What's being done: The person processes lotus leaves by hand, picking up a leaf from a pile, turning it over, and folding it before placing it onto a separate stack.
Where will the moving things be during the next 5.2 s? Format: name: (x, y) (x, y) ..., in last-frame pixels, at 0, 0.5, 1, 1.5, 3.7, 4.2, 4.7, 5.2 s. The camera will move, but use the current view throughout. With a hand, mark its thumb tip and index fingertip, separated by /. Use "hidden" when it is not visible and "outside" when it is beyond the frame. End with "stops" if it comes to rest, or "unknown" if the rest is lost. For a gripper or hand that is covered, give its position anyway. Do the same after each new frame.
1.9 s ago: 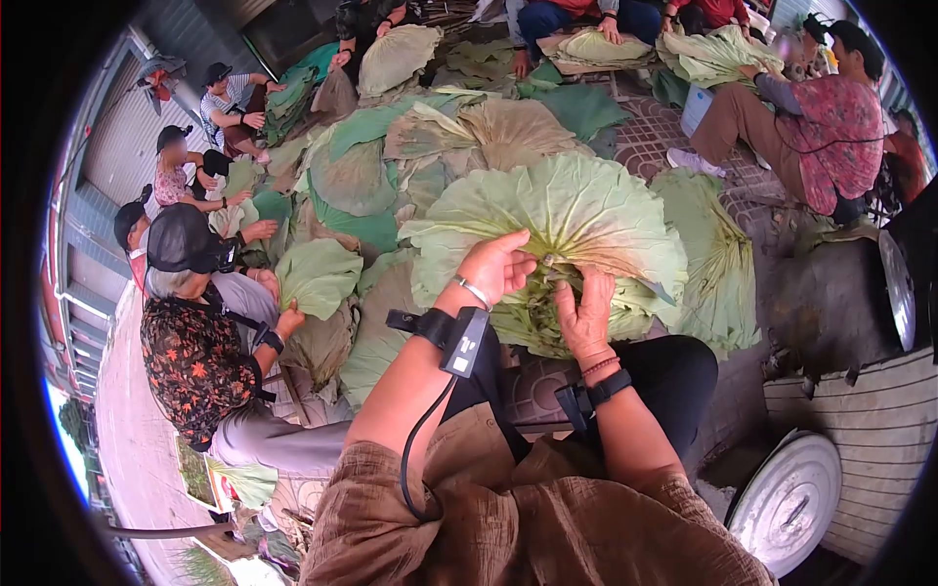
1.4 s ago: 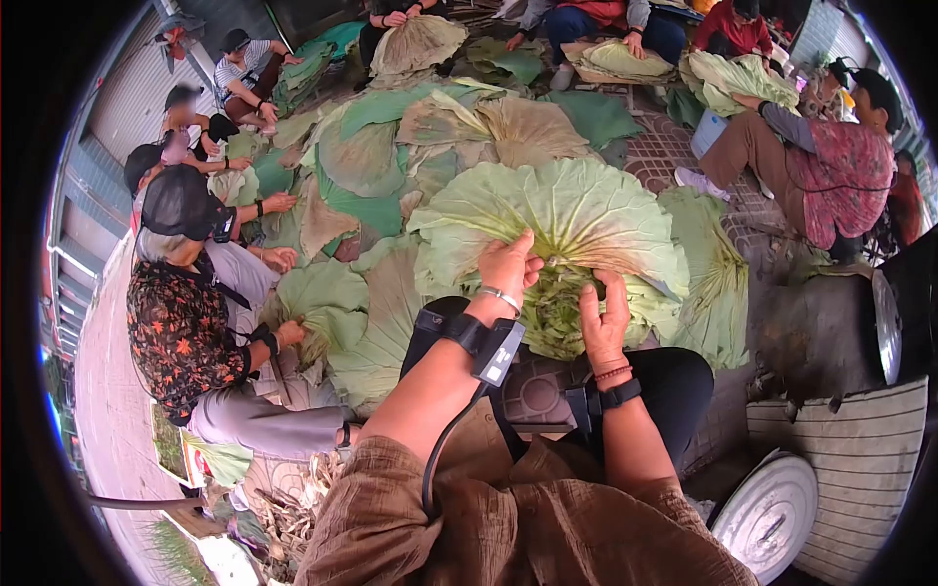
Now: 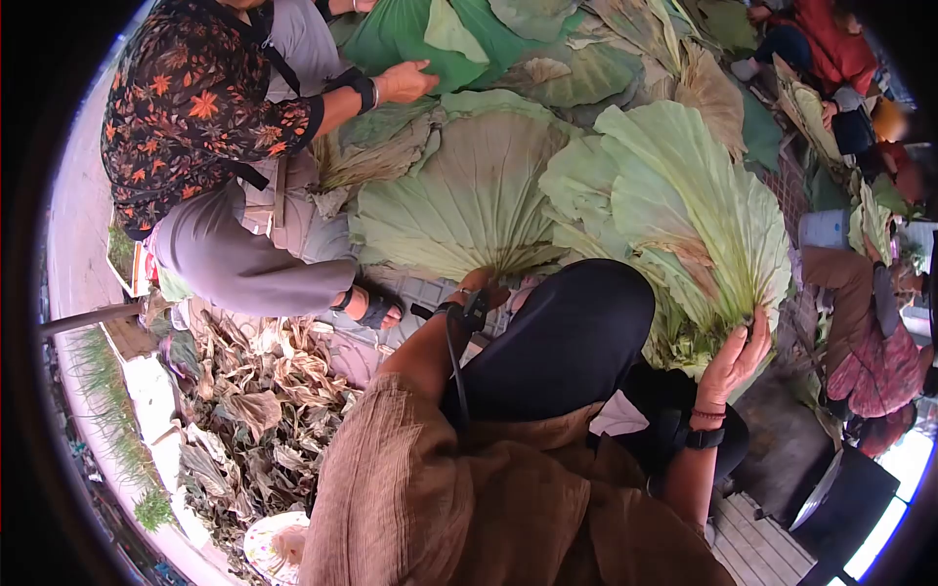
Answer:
stack of folded lotus leaves: (660, 242) (665, 250) (697, 272) (750, 324) (679, 245) (659, 236) (669, 243) (719, 279)
green lotus leaf with rusty corner: (696, 212) (707, 216) (734, 240) (791, 318) hidden hidden hidden hidden
large pale lotus leaf with tan patch: (469, 190) (459, 180) outside (893, 261) (710, 216) (691, 203) (705, 212) (758, 247)
green lotus leaf with brown edge: hidden hidden (489, 190) (489, 190) (489, 190) (484, 185) (477, 163) outside
left hand: (491, 272)/(493, 276) (463, 226)/(468, 227) (401, 50)/(430, 41) (832, 277)/(829, 271) (481, 276)/(482, 281) (484, 262)/(499, 267) (456, 207)/(462, 214) (566, 1)/outside

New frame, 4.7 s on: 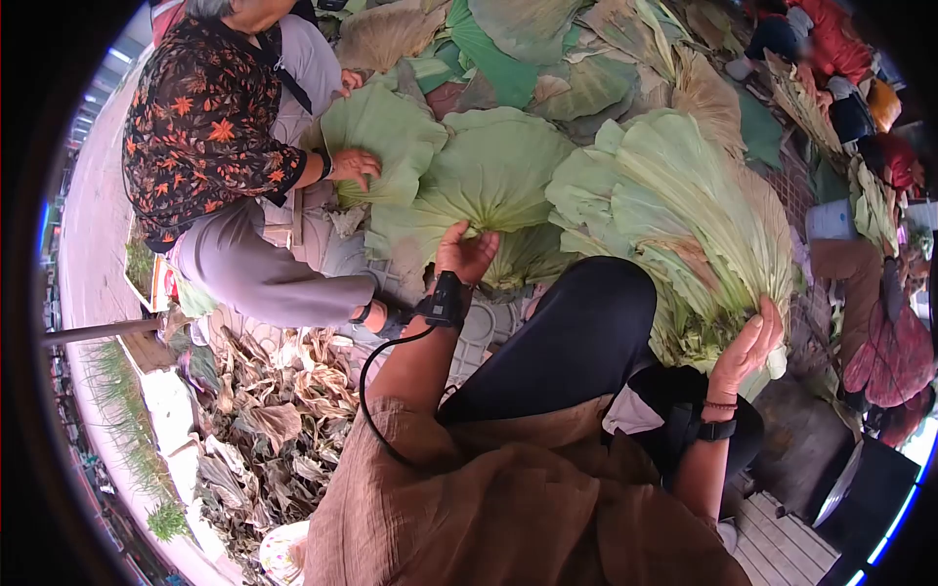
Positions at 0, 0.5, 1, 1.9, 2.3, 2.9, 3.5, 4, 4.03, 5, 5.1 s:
stack of folded lotus leaves: (671, 242) (721, 273) (772, 316) (760, 300) (730, 266) (675, 231) (680, 239) (713, 260) (717, 261) (782, 342) (784, 346)
large pale lotus leaf with tan patch: (703, 208) (754, 236) (805, 307) hidden hidden hidden hidden hidden hidden hidden hidden
green lotus leaf with brown edge: (484, 176) (526, 11) (855, 172) (802, 273) (758, 239) (681, 198) (690, 202) (738, 223) (746, 223) hidden hidden
pale green lotus leaf: hidden (542, 209) (542, 209) (542, 209) (542, 209) (489, 192) (479, 172) (668, 10) (726, 20) (850, 370) (853, 382)
left hand: (467, 219)/(473, 226) (542, 24)/(551, 20) (843, 214)/(849, 210) (765, 280)/(740, 295) (455, 228)/(456, 231) (497, 282)/(507, 282) (453, 210)/(461, 207) (559, 43)/(565, 52) (604, 38)/(610, 50) (794, 279)/(783, 296) (792, 298)/(778, 314)
right hand: (759, 319)/(766, 296) (759, 320)/(769, 300) (760, 325)/(776, 309) (763, 326)/(790, 305) (766, 319)/(786, 297) (762, 315)/(779, 291) (763, 313)/(779, 292) (764, 315)/(783, 295) (763, 315)/(783, 296) (759, 339)/(783, 325) (761, 339)/(784, 327)

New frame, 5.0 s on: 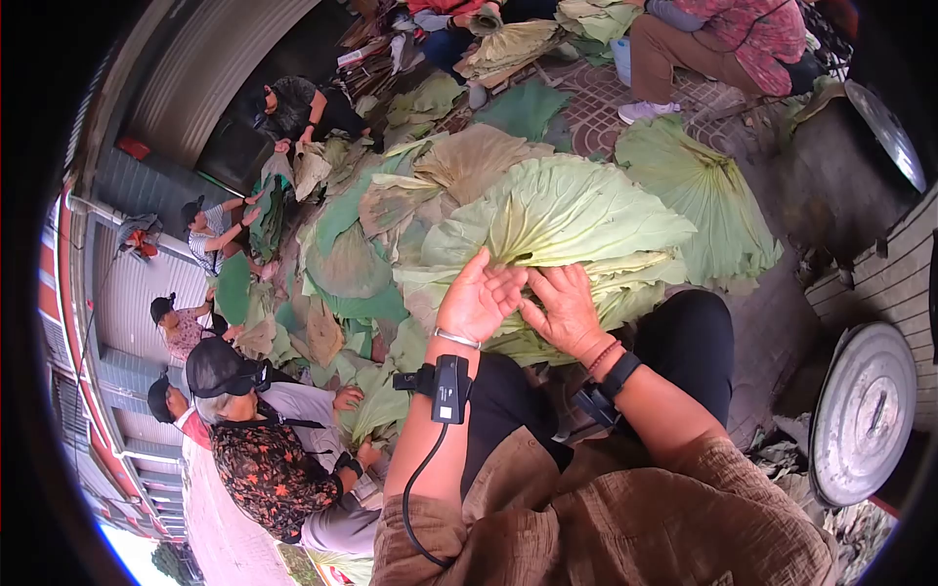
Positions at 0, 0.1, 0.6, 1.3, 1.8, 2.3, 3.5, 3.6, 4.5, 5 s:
stack of folded lotus leaves: (554, 271) (561, 268) (545, 266) (512, 279) (489, 299) (472, 308) (471, 314) (471, 310) (460, 290) (482, 287)
pale green lotus leaf: (557, 217) (569, 217) (548, 228) (478, 255) (458, 278) (464, 277) (463, 277) (463, 275) (427, 301) (482, 279)
wrinkled light green lotus leaf: (418, 391) (418, 391) (418, 391) (418, 391) (418, 391) (418, 391) (374, 393) (339, 403) (437, 229) (417, 244)
left hand: (484, 251)/(504, 262) (485, 268)/(502, 284) (506, 281)/(510, 271) (510, 294)/(513, 276) (421, 331)/(409, 318) (481, 427)/(474, 426) (387, 395)/(385, 395) (368, 389)/(358, 384) (485, 251)/(478, 244) (413, 264)/(409, 261)

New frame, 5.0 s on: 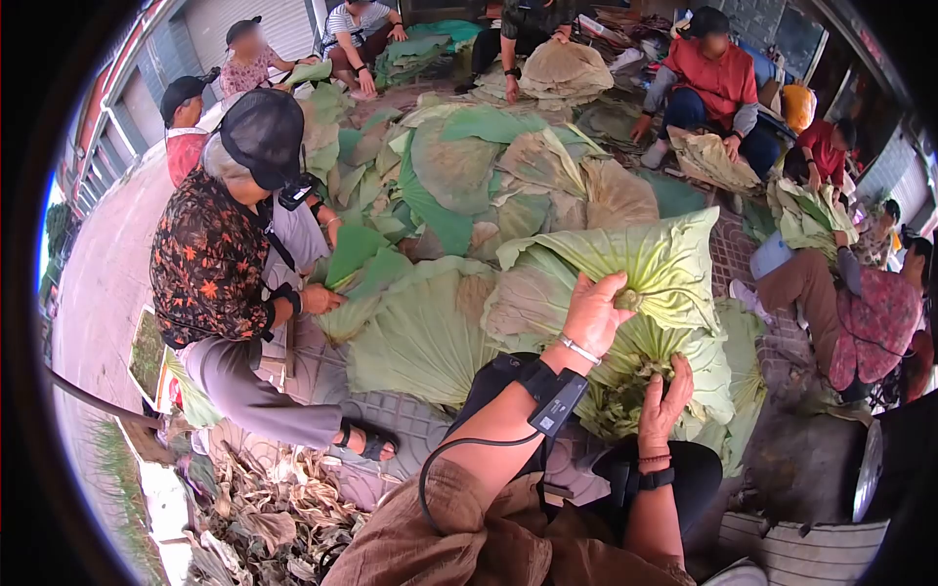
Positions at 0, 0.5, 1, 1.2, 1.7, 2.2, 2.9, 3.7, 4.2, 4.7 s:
stack of folded lotus leaves: (623, 337) (623, 347) (617, 340) (608, 334) (604, 345) (602, 338) (597, 334) (589, 330) (583, 331) (576, 332)
pale green lotus leaf: (645, 340) (638, 317) (629, 309) (621, 304) (617, 314) (614, 303) (611, 302) (601, 299) (595, 300) (590, 302)
wrinkled light green lotus leaf: (638, 267) (562, 206) (526, 204) (504, 194) (513, 237) (496, 230) (466, 234) (432, 308) (431, 228) (438, 323)
left hand: (623, 277)/(614, 268) (554, 241)/(540, 223) (524, 227)/(509, 212) (494, 222)/(483, 209) (499, 259)/(492, 251) (481, 256)/(472, 253) (446, 272)/(439, 264) (434, 347)/(426, 343) (433, 264)/(428, 261) (448, 368)/(441, 369)

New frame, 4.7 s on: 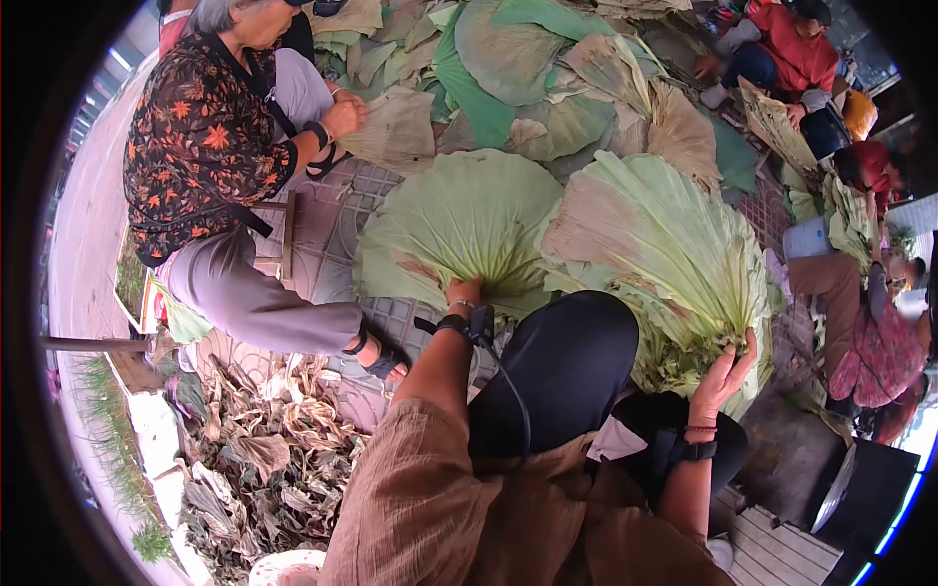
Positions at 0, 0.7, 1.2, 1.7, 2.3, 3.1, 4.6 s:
stack of folded lotus leaves: (657, 271) (650, 267) (649, 261) (646, 259) (652, 263) (693, 269) (730, 313)
pale green lotus leaf: (679, 242) (673, 236) (672, 231) (669, 229) (675, 235) (723, 252) (759, 294)
wrinkled light green lotus leaf: (469, 223) (469, 222) (474, 221) (472, 221) (480, 212) (506, 38) (562, 65)
green lotus leaf with brown streak: (410, 272) (413, 270) (414, 269) (414, 269) (415, 261) (531, 100) (579, 116)
left hand: (475, 276)/(467, 275) (468, 281)/(450, 291) (456, 283)/(440, 297) (463, 280)/(447, 287) (468, 252)/(472, 255) (514, 35)/(529, 44) (683, 370)/(719, 322)

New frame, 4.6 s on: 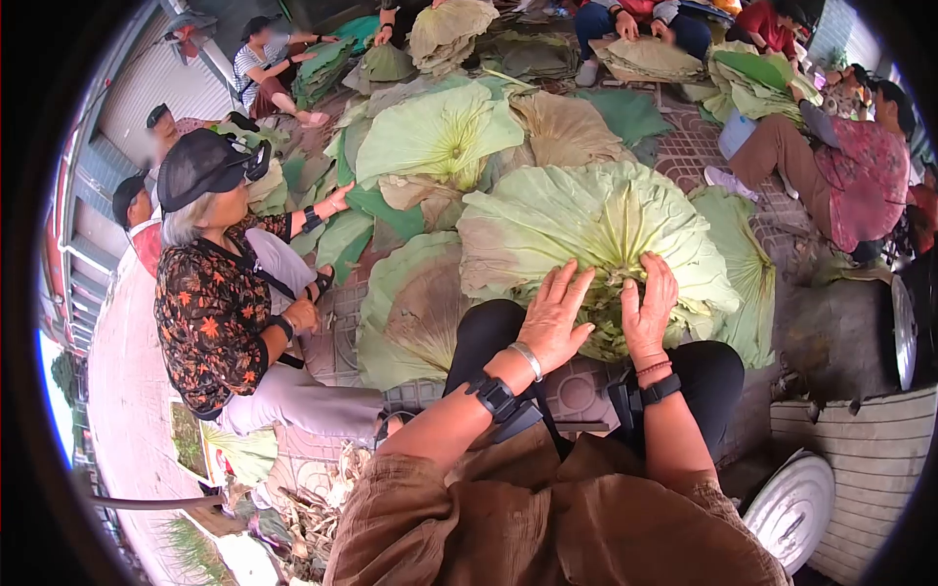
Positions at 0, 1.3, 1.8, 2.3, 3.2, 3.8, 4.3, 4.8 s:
stack of folded lotus leaves: (598, 256) (559, 259) (543, 253) (540, 251) (552, 247) (564, 241) (576, 240) (597, 221)
pale green lotus leaf: (616, 223) (570, 225) (549, 220) (546, 218) (564, 216) (580, 211) (594, 214) (615, 203)
brown-centered lotus leaf with green rim: (415, 311) (419, 305) (424, 310) (425, 308) (418, 302) (417, 304) (404, 284) (435, 108)
left hand: (587, 327)/(587, 271) (430, 358)/(427, 353) (462, 370)/(461, 368) (456, 357)/(459, 358) (443, 349)/(436, 348) (436, 348)/(424, 351) (385, 309)/(379, 308) (422, 126)/(417, 124)

